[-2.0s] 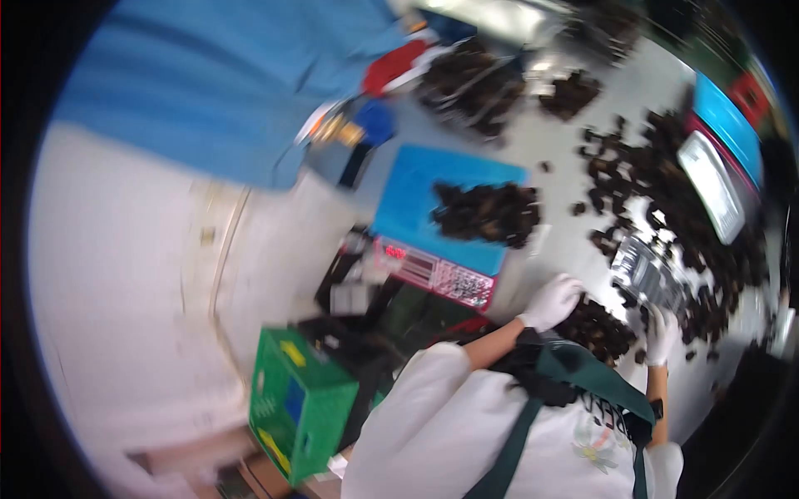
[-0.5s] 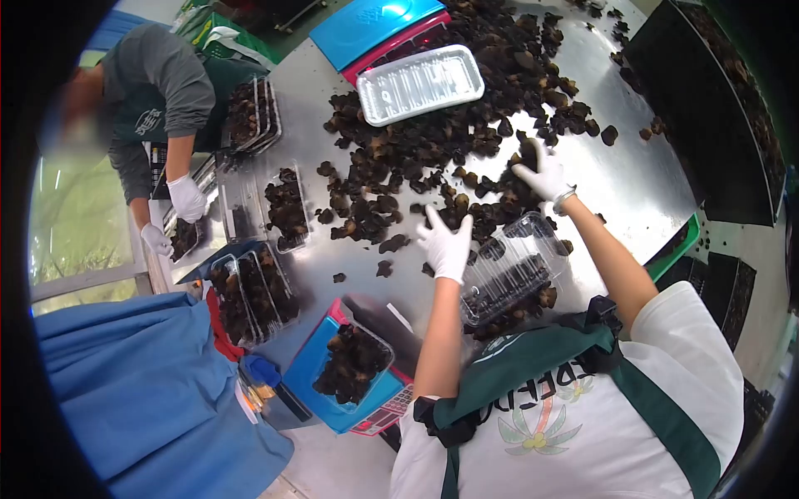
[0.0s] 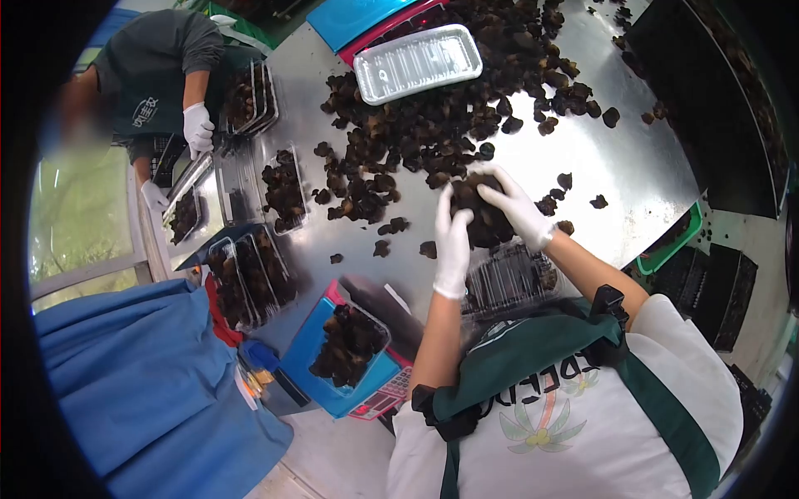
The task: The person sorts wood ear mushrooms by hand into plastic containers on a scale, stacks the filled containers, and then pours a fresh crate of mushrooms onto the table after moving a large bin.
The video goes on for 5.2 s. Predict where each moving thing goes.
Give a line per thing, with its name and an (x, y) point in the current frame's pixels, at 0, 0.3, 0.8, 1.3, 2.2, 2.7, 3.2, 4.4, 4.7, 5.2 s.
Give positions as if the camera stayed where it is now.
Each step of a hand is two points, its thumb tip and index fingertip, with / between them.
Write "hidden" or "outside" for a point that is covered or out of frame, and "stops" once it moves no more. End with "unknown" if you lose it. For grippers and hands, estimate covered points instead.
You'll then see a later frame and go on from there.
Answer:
clear plastic tray of mushrooms: (350, 346) (350, 346) (350, 346) (350, 346) (350, 346) (350, 346) (350, 346) (297, 254) (273, 193) (280, 188)
clear plastic tray of mushrooms: (506, 279) (506, 279) (506, 279) (506, 279) (494, 276) (479, 255) (469, 238) stops
handful of wood ear mushrooms: (482, 210) (501, 282) hidden hidden hidden hidden hidden hidden hidden hidden
handful of wood ear mushrooms: hidden hidden (481, 207) (471, 222) hidden hidden hidden hidden hidden hidden
left hand: (467, 213)/(456, 185) (481, 302)/(487, 271) (450, 252)/(421, 223) (472, 242)/(467, 210) (441, 318)/(432, 301) (441, 295)/(432, 281) (433, 287)/(423, 275) (300, 308)/(294, 307) (286, 239)/(281, 241) (306, 246)/(299, 242)
right hand: (480, 193)/(471, 175) (515, 282)/(504, 266) (513, 202)/(521, 158) (478, 237)/(472, 214) (551, 255)/(548, 237) (538, 222)/(531, 207) (516, 203)/(511, 191) (312, 203)/(307, 199) (274, 141)/(271, 140) (327, 148)/(321, 143)

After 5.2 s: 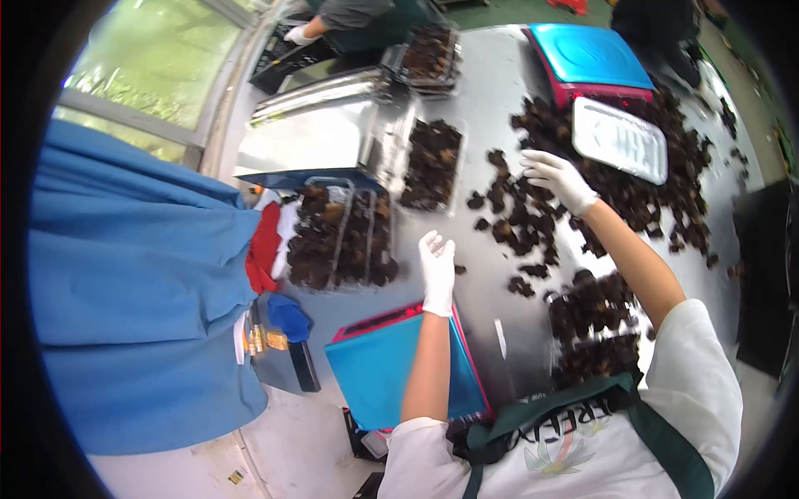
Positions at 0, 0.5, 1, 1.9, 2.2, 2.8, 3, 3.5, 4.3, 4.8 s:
clear plastic tray of mushrooms: (592, 307) (594, 306) (471, 349) (432, 375) (432, 375) (432, 375) (432, 375) (432, 375) (439, 341) (428, 160)
left hand: (447, 242)/(438, 233) (550, 332)/(546, 327) (425, 387)/(421, 379) (341, 435)/(338, 428) (348, 426)/(346, 416) (348, 420)/(347, 411) (350, 412)/(349, 402) (336, 435)/(335, 425) (395, 376)/(388, 365) (397, 213)/(392, 208)
right hand: (537, 166)/(525, 155) (645, 295)/(638, 289) (546, 331)/(540, 315) (554, 365)/(547, 358) (573, 329)/(573, 312) (551, 312)/(551, 308) (475, 384)/(460, 378) (555, 348)/(553, 323) (495, 326)/(491, 314) (462, 121)/(460, 119)

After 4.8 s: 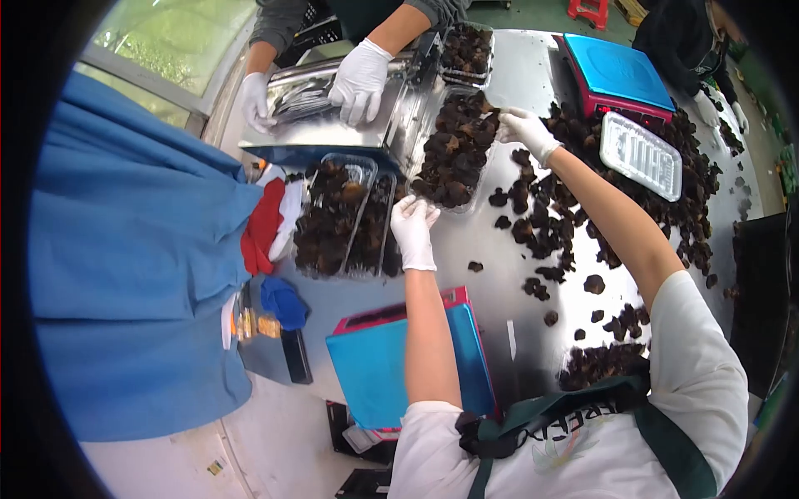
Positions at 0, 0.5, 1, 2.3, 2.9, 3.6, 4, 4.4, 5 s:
clear plastic tray of mushrooms: (604, 367) (604, 367) (604, 367) (604, 367) (604, 367) (604, 367) (604, 367) (604, 367) (451, 361)
left hand: (422, 200)/(415, 195) (421, 195)/(415, 193) (556, 364)/(555, 355) (341, 450)/(336, 441) (329, 456)/(325, 444) (421, 441)/(414, 427) (567, 430)/(571, 416) (409, 408)/(403, 396) (390, 403)/(388, 393)
right hand: (500, 115)/(495, 113) (496, 121)/(495, 116) (653, 314)/(649, 305) (552, 359)/(541, 354) (469, 426)/(460, 422) (469, 436)/(462, 427) (672, 349)/(669, 340) (659, 369)/(658, 359) (512, 371)/(504, 348)

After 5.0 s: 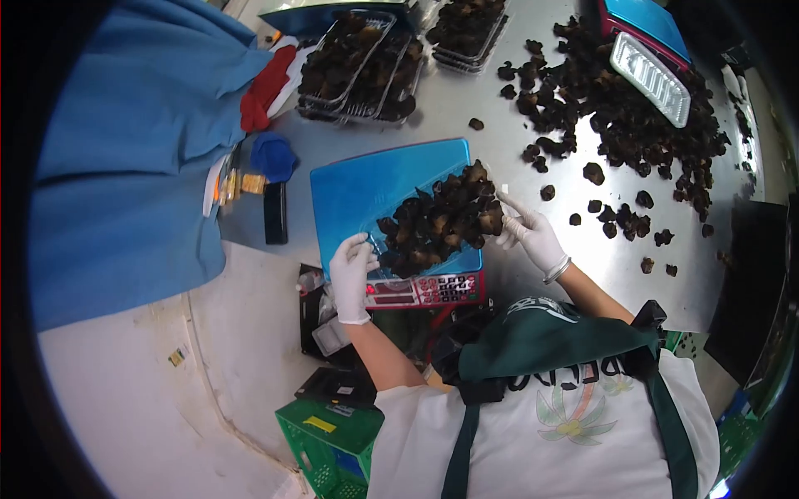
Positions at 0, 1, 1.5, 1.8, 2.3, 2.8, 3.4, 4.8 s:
clear plastic tray of mushrooms: (438, 221) (462, 17) (451, 11) (454, 8) (470, 12) stops
clear plastic tray of mushrooms: hidden hidden hidden hidden (657, 65) (665, 59) (628, 272) (648, 232)
left hand: (368, 244)/(366, 235) (427, 39)/(426, 41) (421, 36)/(418, 38) (418, 36)/(418, 38) (447, 43)/(443, 52) (490, 74)/(487, 76) (561, 215)/(551, 184) (629, 120)/(627, 116)
right hand: (508, 217)/(501, 193) outside (480, 4)/(494, 19) (514, 28)/(515, 22) (655, 103)/(656, 99) (677, 92)/(680, 88) (603, 306)/(614, 294) (645, 129)/(647, 124)

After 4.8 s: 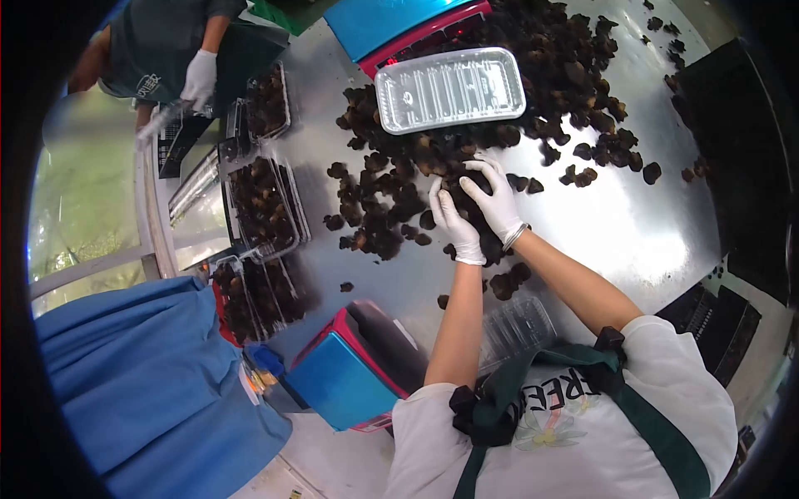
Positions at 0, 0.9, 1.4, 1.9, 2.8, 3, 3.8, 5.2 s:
clear plastic tray of mushrooms: (512, 329) (512, 329) (512, 329) (512, 329) (425, 343) (367, 373) (347, 377) (347, 377)
handful of wood ear mushrooms: (467, 200) (489, 340) (488, 300) (486, 308) hidden hidden hidden hidden
left hand: (440, 193)/(443, 177) (479, 348)/(473, 342) (479, 302)/(474, 303) (484, 316)/(464, 294) (382, 371)/(366, 358) (342, 399)/(330, 391) (316, 405)/(303, 401) (426, 341)/(426, 332)
right hand: (465, 183)/(468, 167) (496, 355)/(497, 343) (509, 313)/(504, 307) (499, 324)/(487, 305) (484, 321)/(476, 309) (408, 355)/(391, 347) (478, 273)/(477, 266) (353, 333)/(336, 327)

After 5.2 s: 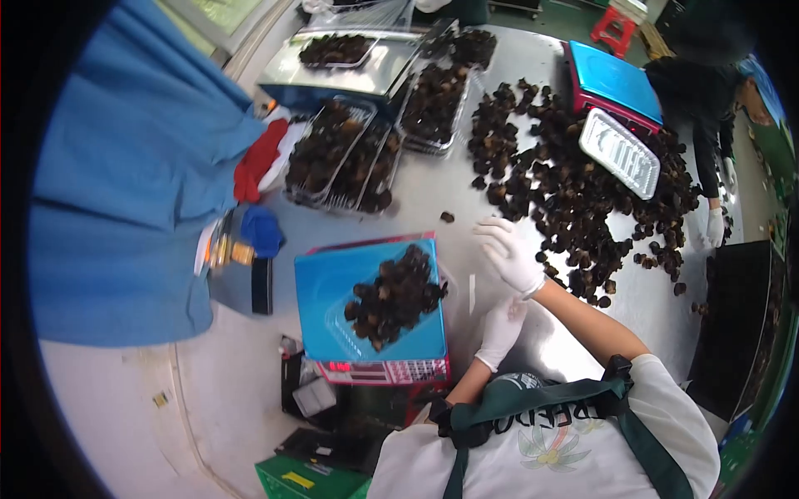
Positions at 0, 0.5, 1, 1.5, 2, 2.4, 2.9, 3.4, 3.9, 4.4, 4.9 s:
clear plastic tray of mushrooms: hidden (498, 95) (523, 139) (539, 243) (533, 274) (553, 264) (530, 273) (525, 275) (521, 277) (520, 270) (563, 279)
left hand: (521, 301)/(519, 296) (481, 145)/(470, 134) (512, 188)/(508, 178) (535, 285)/(535, 272) (528, 307)/(531, 296) (521, 309)/(525, 292) (524, 310)/(528, 295) (521, 311)/(525, 297) (522, 308)/(526, 295) (522, 302)/(523, 293) (529, 317)/(534, 294)
right hand: (485, 248)/(478, 230) (579, 260)/(574, 253) (594, 283)/(590, 276) (577, 259)/(595, 224) (557, 266)/(556, 260) (590, 263)/(587, 257) (390, 324)/(382, 324) (357, 333)/(347, 332) (365, 332)/(358, 331) (645, 374)/(642, 375) (589, 344)/(594, 320)

